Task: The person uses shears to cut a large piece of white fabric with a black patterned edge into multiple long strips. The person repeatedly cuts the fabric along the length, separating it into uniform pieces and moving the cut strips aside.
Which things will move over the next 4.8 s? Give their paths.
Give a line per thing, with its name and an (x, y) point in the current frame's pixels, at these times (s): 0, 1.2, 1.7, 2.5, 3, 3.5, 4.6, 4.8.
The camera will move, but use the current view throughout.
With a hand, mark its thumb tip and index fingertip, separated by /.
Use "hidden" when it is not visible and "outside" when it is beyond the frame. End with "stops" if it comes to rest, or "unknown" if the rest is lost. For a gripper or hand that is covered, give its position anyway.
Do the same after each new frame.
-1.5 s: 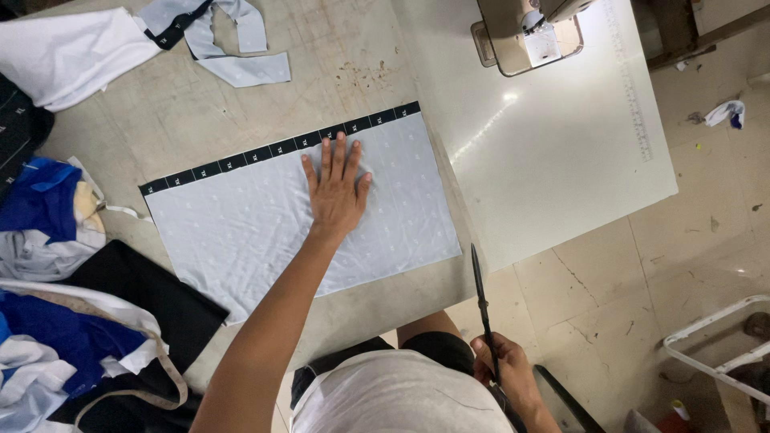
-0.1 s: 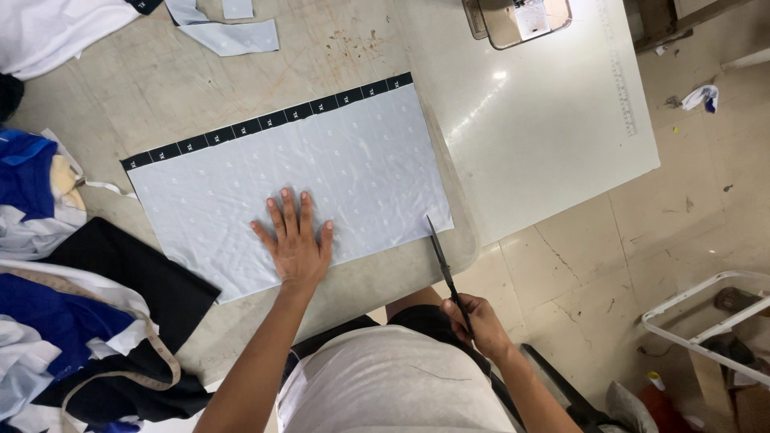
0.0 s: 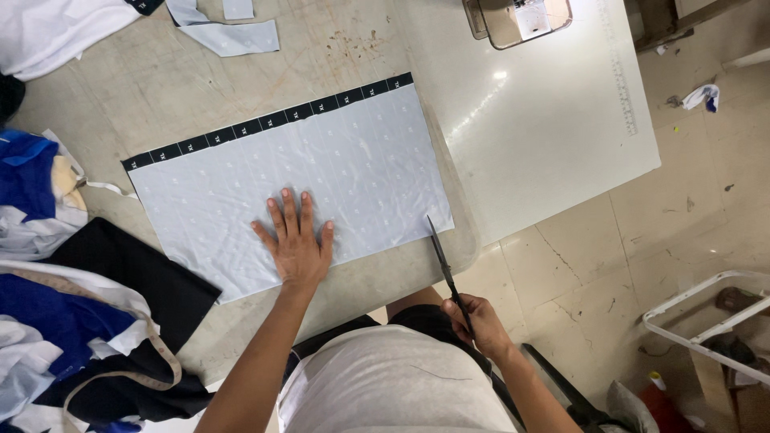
black shears: (446, 272) (439, 245) (433, 234) (430, 215) (424, 196) (418, 177) (410, 151) (407, 146)
right hand: (443, 301)/(446, 316) (430, 272)/(438, 290) (425, 258)/(433, 278) (421, 240)/(427, 255) (414, 220)/(421, 236) (409, 196)/(414, 215) (400, 171)/(409, 192) (396, 165)/(406, 186)

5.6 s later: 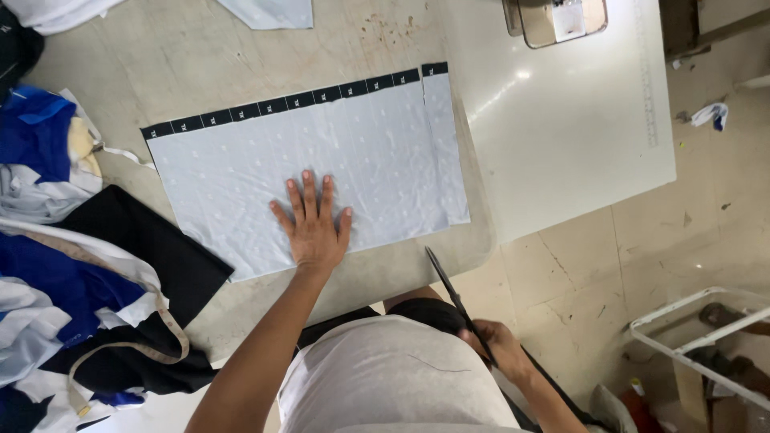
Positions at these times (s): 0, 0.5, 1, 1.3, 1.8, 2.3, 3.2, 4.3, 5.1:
black shears: (455, 297) (439, 277) (436, 273) (437, 268) (429, 252) (423, 231) (419, 205) (412, 171) (411, 148)
right hand: (458, 332)/(469, 348) (429, 301)/(434, 323) (426, 304)/(434, 319) (428, 296)/(435, 316) (417, 281)/(430, 302) (413, 257)/(423, 278) (408, 225)/(413, 246) (402, 191)/(407, 211) (398, 161)/(404, 184)

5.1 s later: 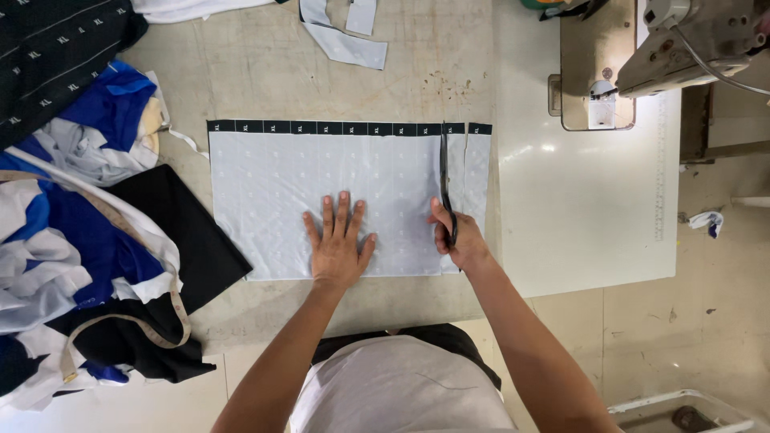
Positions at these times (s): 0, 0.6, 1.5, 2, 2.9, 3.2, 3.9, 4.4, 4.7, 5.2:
black shears: (445, 190) (463, 214) (423, 316) (421, 312) (422, 291) (422, 294) (423, 271) (424, 265) (421, 249) (421, 234)
left hand: (372, 237)/(362, 202) (372, 234)/(360, 200) (317, 260)/(304, 226) stops
right hand: (432, 199)/(431, 221) (446, 239)/(441, 259) (409, 341)/(415, 363) (408, 337)/(414, 362) (407, 316)/(414, 341) (407, 317)/(417, 342) (407, 289)/(411, 312) (410, 283)/(412, 306) (407, 267)/(408, 285) (408, 254)/(407, 272)

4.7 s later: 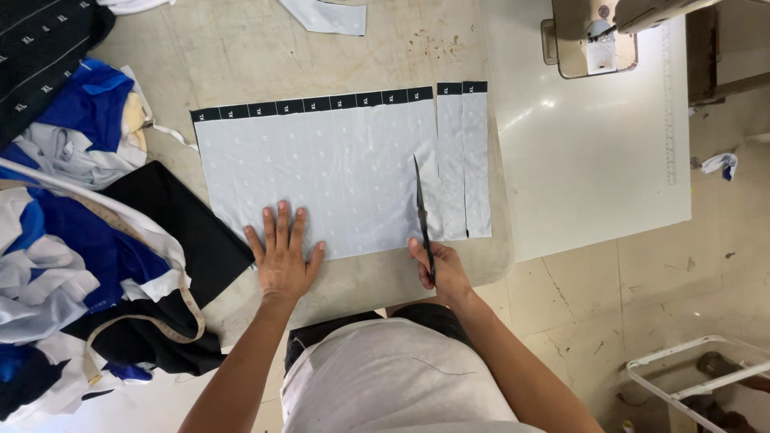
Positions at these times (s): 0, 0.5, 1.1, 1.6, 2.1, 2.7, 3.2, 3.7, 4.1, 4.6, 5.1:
black shears: (423, 219) (422, 204) (420, 186) (421, 178) (419, 165) (419, 152) (436, 265) (417, 296) (412, 289) (411, 292) (410, 284)
left hand: (321, 244)/(301, 209) (322, 245)/(302, 210) (323, 246)/(303, 210) (324, 246)/(304, 210) (325, 246)/(305, 211) (325, 249)/(306, 213) (319, 246)/(296, 212) (307, 259)/(291, 225) stops
right hand: (411, 239)/(414, 258) (410, 225)/(412, 244) (409, 204)/(411, 225) (410, 199)/(412, 218) (408, 180)/(411, 202) (409, 169)/(411, 192) (432, 295)/(425, 307) (412, 327)/(408, 341) (397, 316)/(409, 340) (398, 320)/(409, 340) (397, 309)/(409, 337)

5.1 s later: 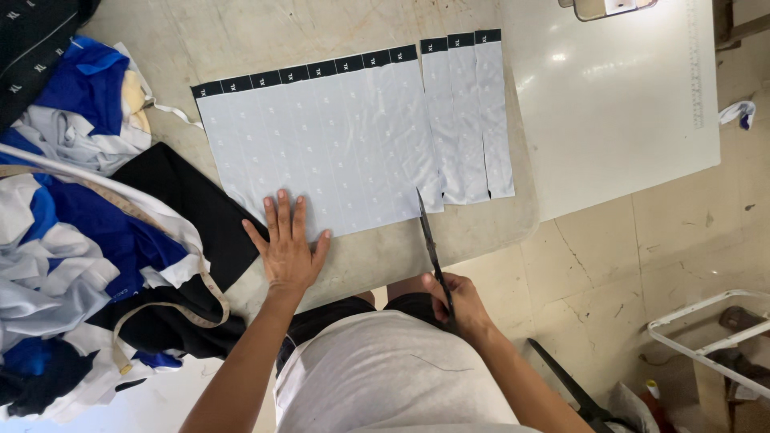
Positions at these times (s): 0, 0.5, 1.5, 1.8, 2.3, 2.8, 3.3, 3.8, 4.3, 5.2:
black shears: (432, 249) (427, 241) (418, 206) (417, 202) (413, 180) (409, 159) (408, 139) (409, 135) (408, 116) (547, 158)
left hand: (326, 231)/(301, 197) (326, 230)/(301, 197) (326, 232)/(300, 199) (326, 233)/(300, 199) (327, 233)/(300, 200) (327, 233)/(301, 200) (327, 234)/(302, 199) (329, 234)/(303, 200) (329, 234)/(303, 199) (454, 222)/(460, 177)
right hand: (420, 275)/(435, 303) (414, 269)/(431, 288) (406, 229)/(413, 251) (406, 226)/(414, 246) (402, 204)/(410, 223) (398, 182)/(406, 203) (396, 159)/(403, 183) (398, 154)/(405, 179) (394, 138)/(406, 161) (555, 172)/(514, 189)

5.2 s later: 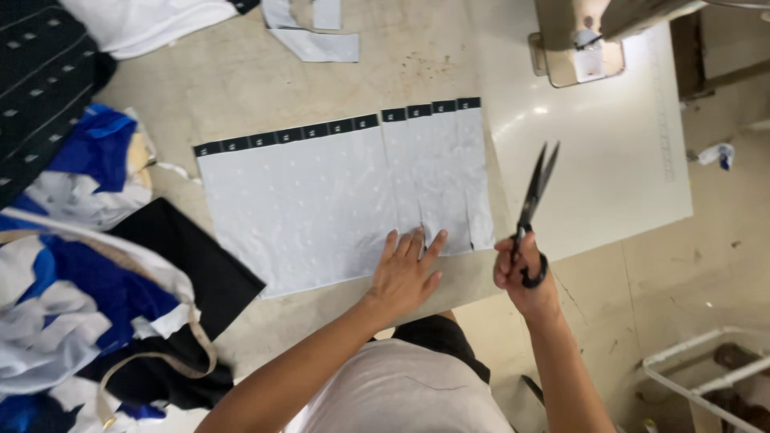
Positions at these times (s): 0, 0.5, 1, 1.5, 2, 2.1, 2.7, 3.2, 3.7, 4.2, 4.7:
black shears: (527, 216) (539, 293) (546, 279) (536, 284) (544, 284) (545, 283) (545, 283) (527, 284) (544, 266) (537, 217) (538, 216)
white fabric sheet with black edge: (300, 202) (300, 202) (300, 202) (300, 202) (300, 202) (300, 202) (300, 202) (346, 204) (399, 201) stops
bunch of white fabric strips with black tips: (438, 178) (454, 168) (446, 169) (445, 169) outside outside (287, 35) stops
left hand: (439, 275)/(445, 232) (502, 260)/(496, 224) (447, 255)/(520, 200) (480, 197)/(510, 196) outside outside (382, 183)/(371, 137) (431, 214)/(419, 172) (381, 174)/(371, 147) (320, 154)/(306, 151) (313, 152)/(307, 155)
right hand: (534, 231)/(497, 243) (539, 305)/(509, 316) (536, 290)/(515, 304) (526, 294)/(506, 308) (533, 294)/(515, 309) (534, 293)/(516, 307) (533, 295)/(515, 310) (515, 294)/(500, 310) (524, 282)/(519, 298) (517, 239)/(528, 258) (516, 238)/(528, 257)

